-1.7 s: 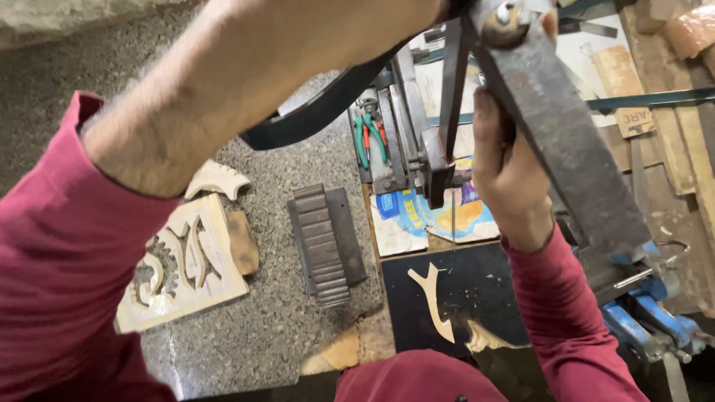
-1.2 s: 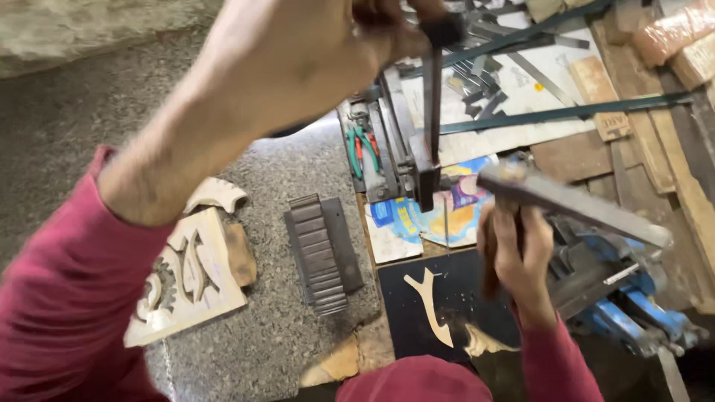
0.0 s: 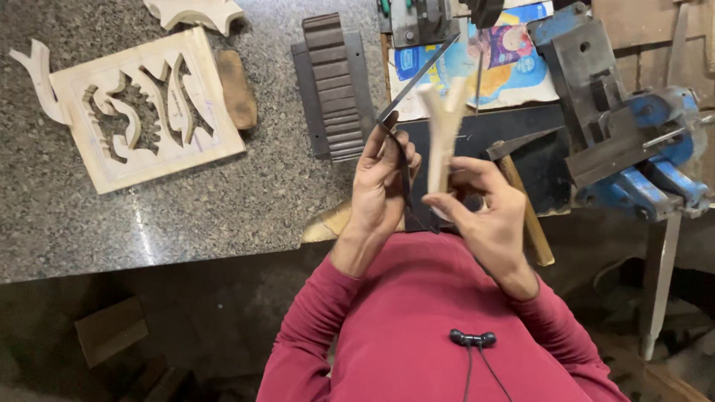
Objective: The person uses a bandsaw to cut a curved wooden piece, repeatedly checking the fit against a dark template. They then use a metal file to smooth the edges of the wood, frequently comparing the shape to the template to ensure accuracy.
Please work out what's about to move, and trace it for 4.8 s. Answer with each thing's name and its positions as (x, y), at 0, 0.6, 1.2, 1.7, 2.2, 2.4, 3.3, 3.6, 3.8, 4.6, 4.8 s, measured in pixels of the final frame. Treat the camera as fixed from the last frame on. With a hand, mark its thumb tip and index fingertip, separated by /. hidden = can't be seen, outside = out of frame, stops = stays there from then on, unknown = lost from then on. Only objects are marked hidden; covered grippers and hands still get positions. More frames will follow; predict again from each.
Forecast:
bent dark metal strip: (385, 126) (387, 127) (412, 132) (397, 139) (392, 155) (391, 156) (422, 203) (408, 200) (399, 200) (387, 199) (389, 199)
Y-shaped curved wooden piece: (441, 140) (424, 155) (439, 166) (430, 167) (431, 178) (431, 178) (466, 193) (454, 199) (450, 201) (438, 197) (441, 196)
left hand: (389, 143)/(394, 119) (390, 145)/(387, 123) (419, 153)/(420, 121) (406, 151)/(410, 128) (408, 170)/(409, 144) (409, 172)/(408, 148) (445, 204)/(440, 197) (437, 207)/(426, 198) (425, 215)/(415, 198) (409, 212)/(401, 196) (419, 208)/(406, 191)
right hand: (437, 198)/(454, 165) (417, 221)/(435, 195) (429, 225)/(432, 213) (435, 225)/(433, 215) (444, 235)/(440, 225) (446, 235)/(444, 224) (481, 214)/(462, 177) (473, 216)/(462, 180) (465, 218)/(490, 174) (461, 208)/(473, 174) (468, 210)/(477, 177)

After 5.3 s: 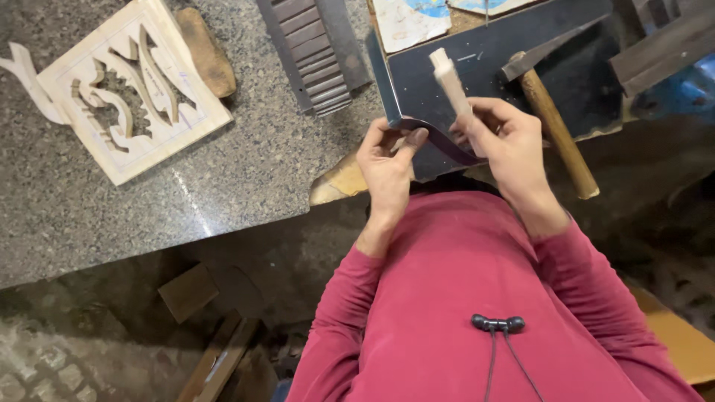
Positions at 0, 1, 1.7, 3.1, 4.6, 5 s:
bent dark metal strip: (402, 123) (424, 133) (452, 109) (391, 114) (370, 123) (347, 122)
Y-shaped curved wooden piece: (458, 98) (478, 73) (486, 66) (465, 95) (410, 139) (398, 138)
left hand: (420, 137)/(407, 124) (427, 136)/(413, 138) (449, 119)/(437, 104) (392, 121)/(402, 88) (365, 137)/(386, 117) (359, 137)/(364, 117)
right hand: (459, 124)/(458, 109) (442, 141)/(447, 137) (465, 124)/(468, 121) (459, 144)/(442, 115) (421, 198)/(422, 173) (413, 197)/(414, 165)

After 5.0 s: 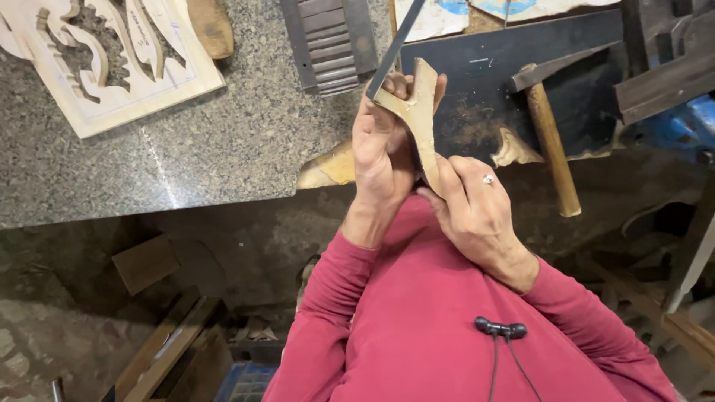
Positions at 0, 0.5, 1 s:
bent dark metal strip: (372, 95) (350, 95) (373, 87)
Y-shaped curved wooden piece: (421, 121) (406, 122) (426, 122)
left hand: (384, 113)/(390, 92) (354, 110)/(379, 92) (375, 107)/(396, 84)
right hand: (421, 186)/(431, 152) (440, 197)/(442, 151) (429, 195)/(443, 170)

